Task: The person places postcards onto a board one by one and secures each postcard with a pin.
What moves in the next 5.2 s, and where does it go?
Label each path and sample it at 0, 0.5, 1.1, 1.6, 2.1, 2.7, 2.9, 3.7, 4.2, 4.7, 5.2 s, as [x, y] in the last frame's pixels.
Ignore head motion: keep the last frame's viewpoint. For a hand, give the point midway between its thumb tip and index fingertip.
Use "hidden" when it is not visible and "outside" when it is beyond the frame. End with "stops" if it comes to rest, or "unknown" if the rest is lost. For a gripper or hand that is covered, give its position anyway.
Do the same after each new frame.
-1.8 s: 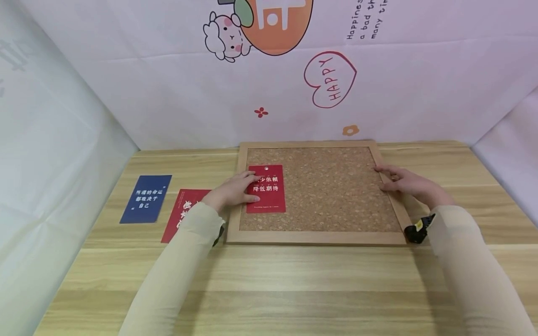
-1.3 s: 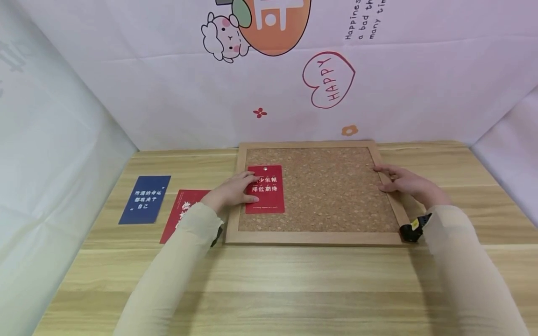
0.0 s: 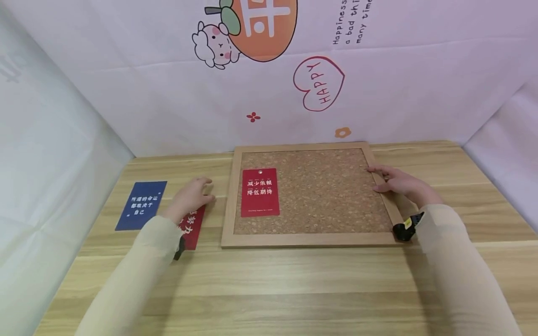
red postcard with large white characters (越努力 越幸运): [188, 224] [188, 224] [182, 222] [183, 221] [187, 213] [189, 200] [190, 193] [216, 179] [252, 178] [273, 182] [286, 184]
left hand: [218, 188] [192, 197] [189, 201] [189, 200] [191, 192] [191, 178] [186, 170] [206, 154] [243, 152] [267, 158] [281, 162]

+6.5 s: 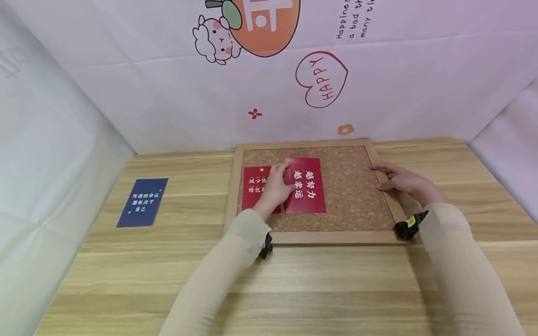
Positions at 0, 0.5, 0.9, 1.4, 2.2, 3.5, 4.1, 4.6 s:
left hand: [299, 173] [299, 175] [300, 177] [303, 178] [304, 178] [305, 179] [309, 183] unknown

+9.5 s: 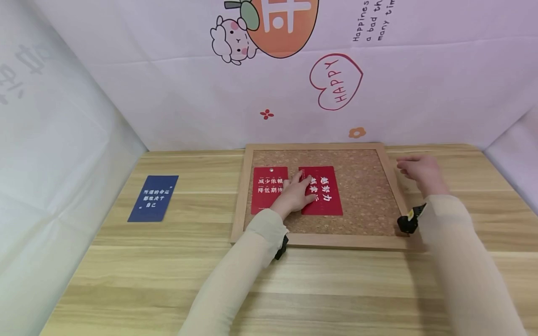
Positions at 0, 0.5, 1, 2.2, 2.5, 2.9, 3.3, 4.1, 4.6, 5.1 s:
small metal pin: [397, 161] [365, 158] [335, 163] [316, 169] stops
right hand: [403, 161] [373, 158] [343, 163] [322, 167] stops

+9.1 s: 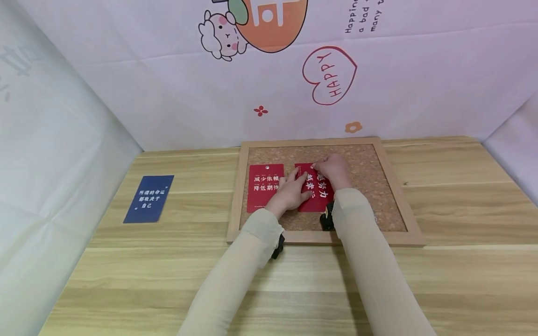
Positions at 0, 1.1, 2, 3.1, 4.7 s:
right hand: [321, 168] [323, 168] [323, 169] [326, 164] [390, 158]

